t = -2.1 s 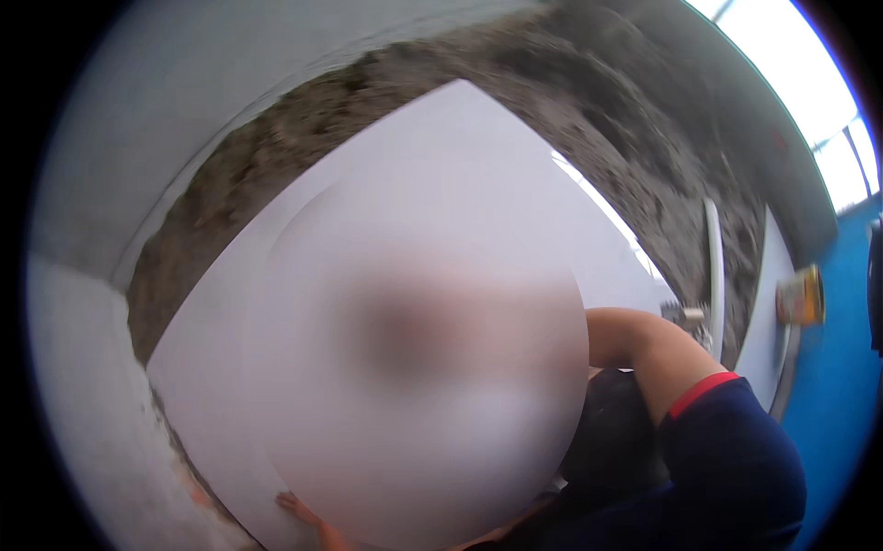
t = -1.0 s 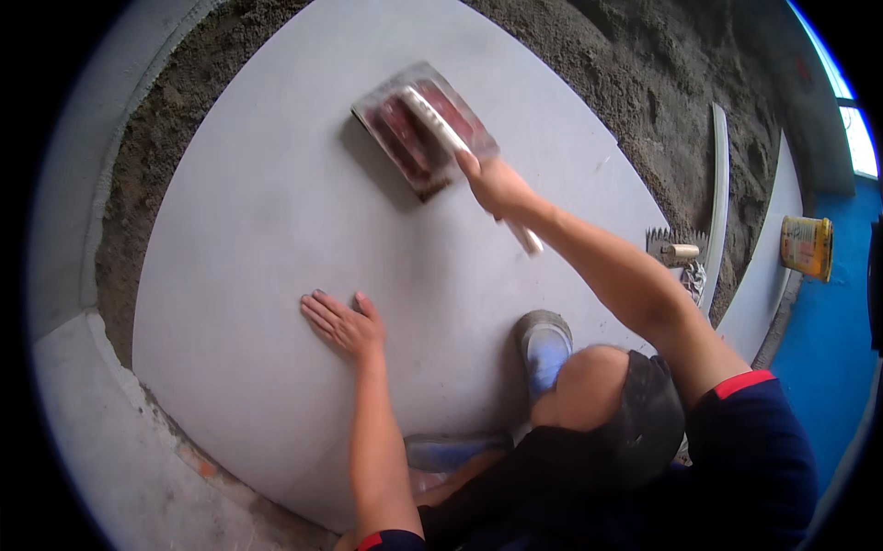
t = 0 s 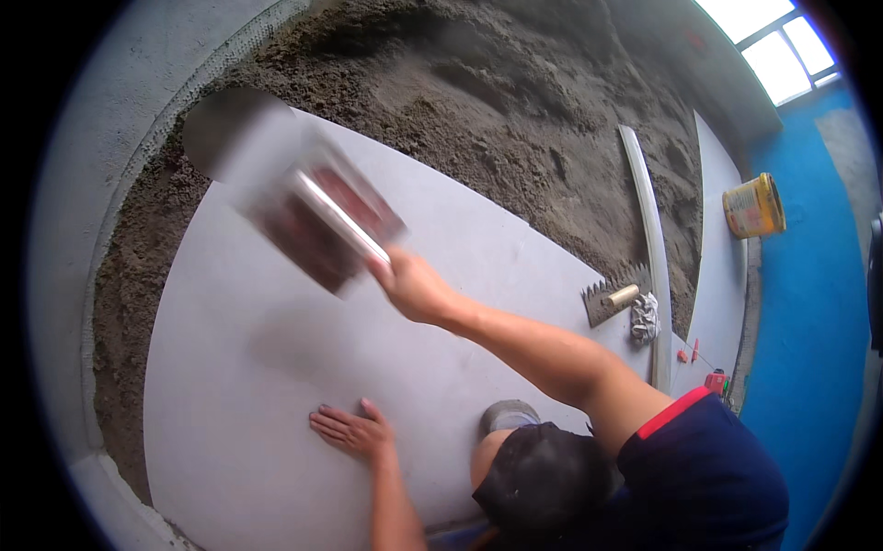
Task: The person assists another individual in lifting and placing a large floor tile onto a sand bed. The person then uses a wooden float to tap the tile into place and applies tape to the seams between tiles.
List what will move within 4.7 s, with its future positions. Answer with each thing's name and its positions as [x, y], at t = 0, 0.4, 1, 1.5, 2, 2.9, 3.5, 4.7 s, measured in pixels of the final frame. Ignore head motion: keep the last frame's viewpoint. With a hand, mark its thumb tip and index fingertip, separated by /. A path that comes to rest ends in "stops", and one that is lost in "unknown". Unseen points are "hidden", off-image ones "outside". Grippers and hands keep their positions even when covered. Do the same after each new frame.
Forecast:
red tile-tapping float with white handle: [328, 214] [166, 176] [168, 156] [295, 243] [358, 254] [369, 313] [350, 278] [311, 477]
left hand: [360, 401]/[319, 409] [362, 407]/[319, 413] [370, 406]/[327, 412] [360, 406]/[320, 412] [357, 407]/[317, 411] [367, 406]/[323, 405] [332, 526]/[314, 533] [330, 523]/[321, 539]
right hand: [370, 256]/[378, 265] [211, 187]/[244, 213] [214, 156]/[248, 184] [367, 262]/[389, 286] [428, 267]/[441, 296] [401, 310]/[431, 309] [408, 274]/[438, 278] [329, 477]/[343, 453]

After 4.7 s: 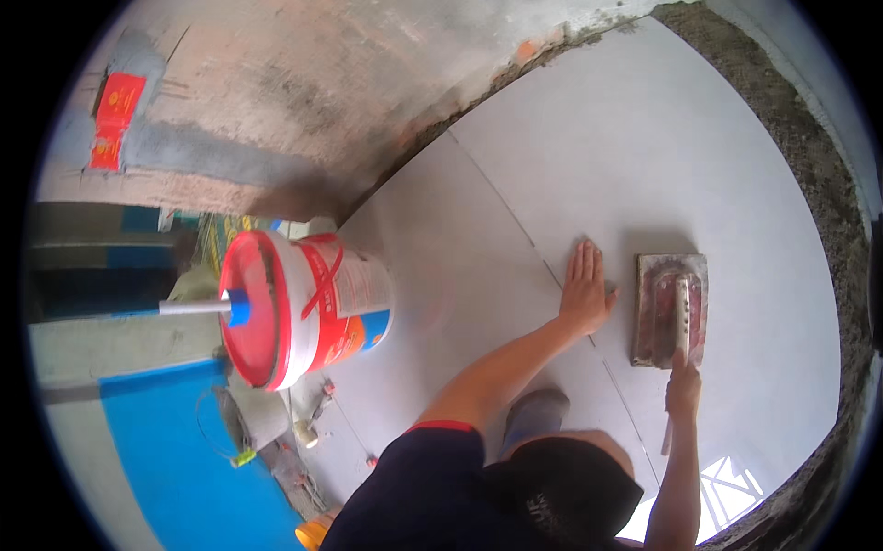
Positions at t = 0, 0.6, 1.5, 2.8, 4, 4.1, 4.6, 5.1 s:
red tile-tapping float with white handle: [672, 310] hidden hidden [614, 146] [790, 235] [793, 206] [722, 315] [695, 354]
left hand: [615, 286]/[590, 247] [530, 168]/[486, 171] [524, 176]/[481, 176] [542, 175]/[498, 176] [525, 164]/[482, 167] [519, 161]/[475, 163] [600, 245]/[573, 208] [603, 260]/[581, 220]
right hand: [680, 351]/[676, 365] [865, 196]/[851, 213] [787, 73]/[782, 99] [647, 162]/[658, 183] [799, 252]/[790, 281] [821, 241]/[815, 264] [755, 349]/[741, 384] [718, 382]/[714, 399]

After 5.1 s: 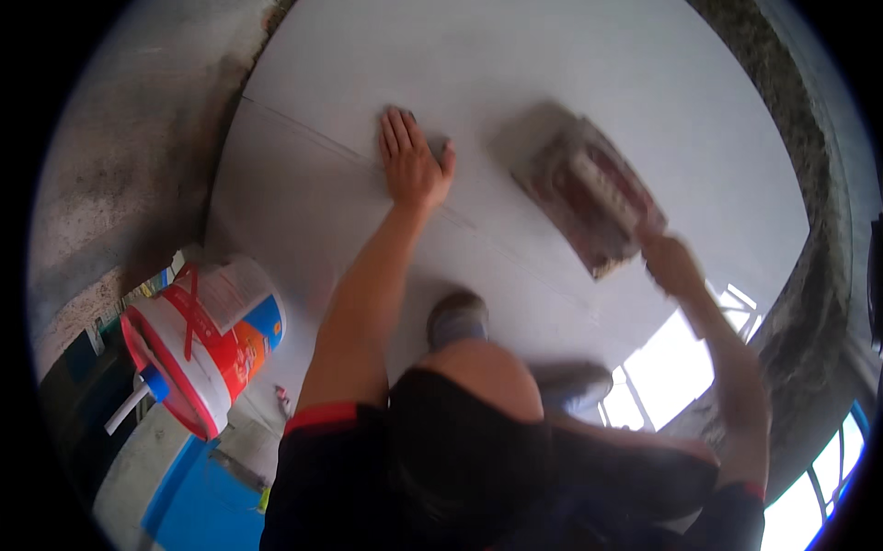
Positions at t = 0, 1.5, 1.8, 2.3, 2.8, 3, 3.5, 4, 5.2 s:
red tile-tapping float with white handle: [590, 196] outside [406, 53] [705, 185] [742, 206] [712, 212] [807, 234] [758, 330] [719, 286]
left hand: [432, 140]/[386, 112] [445, 200]/[393, 173] [441, 195]/[393, 168] [402, 201]/[362, 175] [487, 186]/[474, 124] [601, 140]/[573, 95] [636, 123]/[607, 85] [643, 132]/[614, 93] [594, 166]/[603, 128]
right hand: [635, 219]/[640, 239] [412, 37]/[433, 43] [445, 64]/[462, 68] [725, 201]/[705, 218] [753, 223]/[735, 227] [719, 241]/[688, 255] [791, 343]/[768, 330] [751, 369]/[725, 362] [702, 336]/[688, 322]

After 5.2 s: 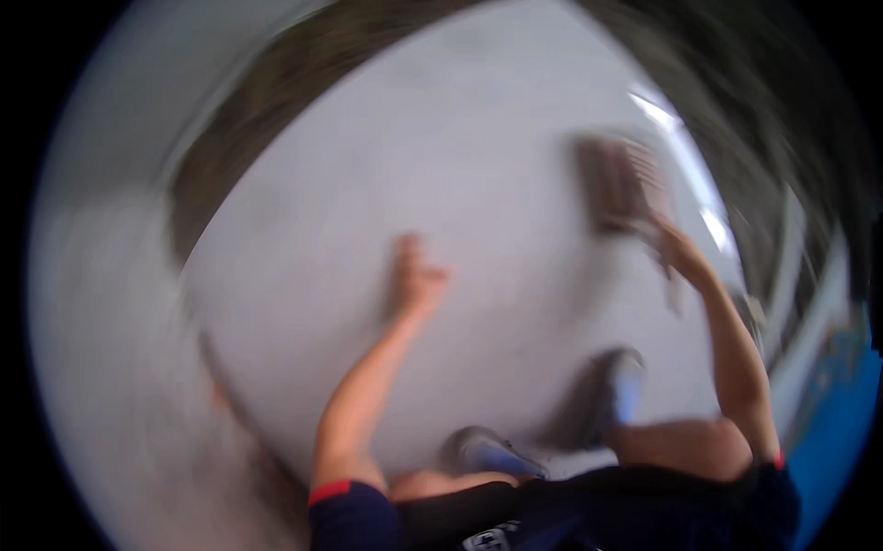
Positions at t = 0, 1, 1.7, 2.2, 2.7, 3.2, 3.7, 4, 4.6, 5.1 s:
red tile-tapping float with white handle: [621, 186] [577, 173] [559, 176] [498, 237] stops
blue-taped cup with upright metal ruler: hidden outside [216, 458] [565, 109] [568, 35] [595, 24] [595, 27] [617, 75] [716, 234] [725, 278]
left hand: [452, 267]/[423, 242] outside [232, 478]/[220, 463] [546, 108]/[501, 91] [563, 56]/[521, 35] [585, 47]/[539, 19] [589, 42]/[552, 18] [608, 82]/[576, 72] [693, 243]/[681, 204] [709, 290]/[698, 253]
right hand: [668, 224]/[653, 225] [618, 200]/[616, 201] [562, 226]/[553, 231] [623, 172]/[633, 155] [624, 152]/[635, 134] unknown

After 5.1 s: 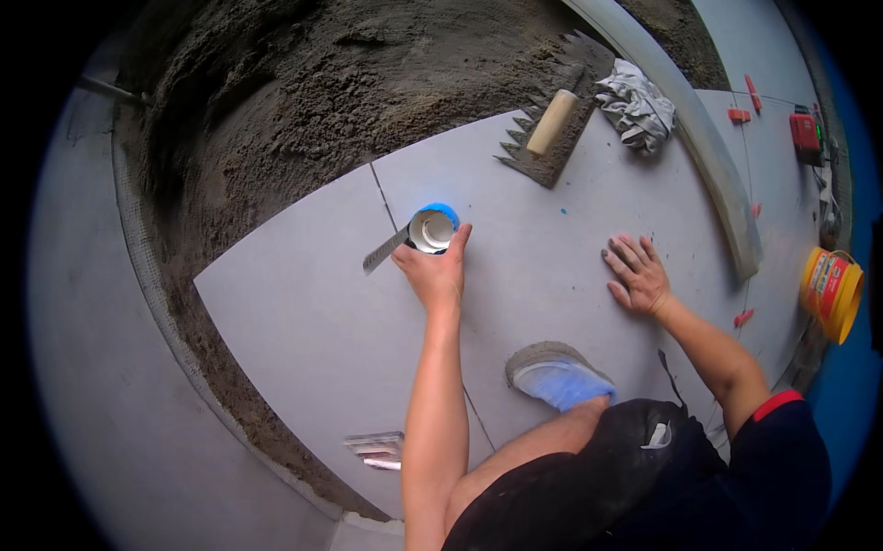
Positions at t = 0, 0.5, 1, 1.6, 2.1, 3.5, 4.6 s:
blue-taped cup with upright metal ruler: [433, 229] [441, 227] [441, 227] [441, 227] [460, 186] [394, 511] [385, 509]
left hand: [461, 226]/[410, 238] [471, 304]/[467, 314] [437, 274]/[412, 274] [399, 454]/[390, 450] [516, 457]/[503, 469] [448, 500]/[451, 507] [450, 497]/[452, 504]
right hand: [616, 283]/[609, 253] [615, 283]/[607, 253] [620, 273]/[612, 242] [617, 260]/[617, 228] [467, 173]/[451, 134] [395, 501]/[390, 499] [383, 497]/[381, 496]

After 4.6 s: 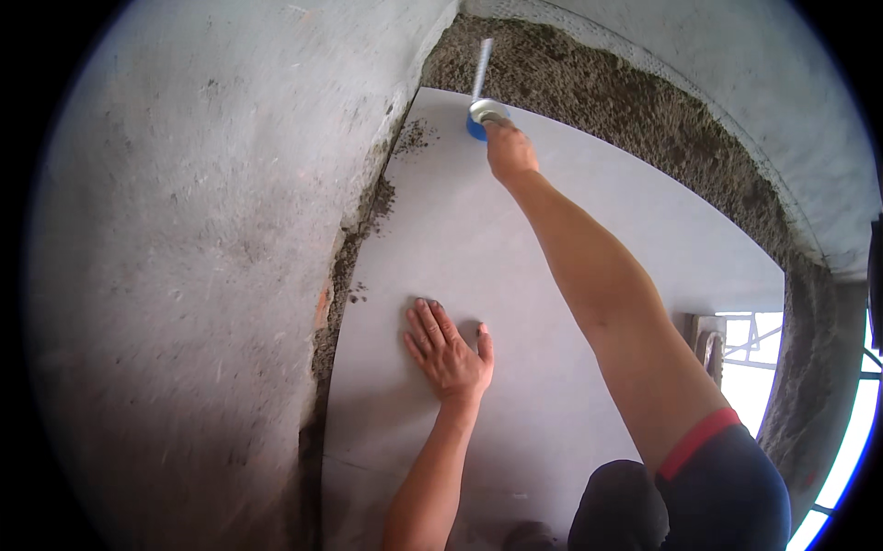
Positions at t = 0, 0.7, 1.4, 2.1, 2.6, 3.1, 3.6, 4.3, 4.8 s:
red tile-tapping float with white handle: [701, 347] [701, 347] [703, 358] [682, 359] [700, 337] [696, 336] [763, 348] [676, 345] [646, 393]
blue-taped cup with upright metal ruler: [486, 120] [534, 115] [545, 122] [563, 123] [523, 304] [396, 532] [401, 546] stops
left hand: [481, 329]/[433, 306] [484, 328]/[438, 302] [479, 319]/[433, 296] [537, 200]/[542, 140] [515, 339]/[509, 319] [431, 521]/[413, 521] [483, 430]/[445, 413] [477, 435]/[433, 418] [476, 437]/[434, 420]
right hand: [495, 134]/[487, 126] [532, 128]/[534, 117] [724, 347]/[746, 335] [701, 394]/[711, 389] [715, 371]/[724, 360] [711, 371]/[710, 365] [778, 390]/[778, 369] [721, 373]/[708, 391] [681, 416]/[679, 440]

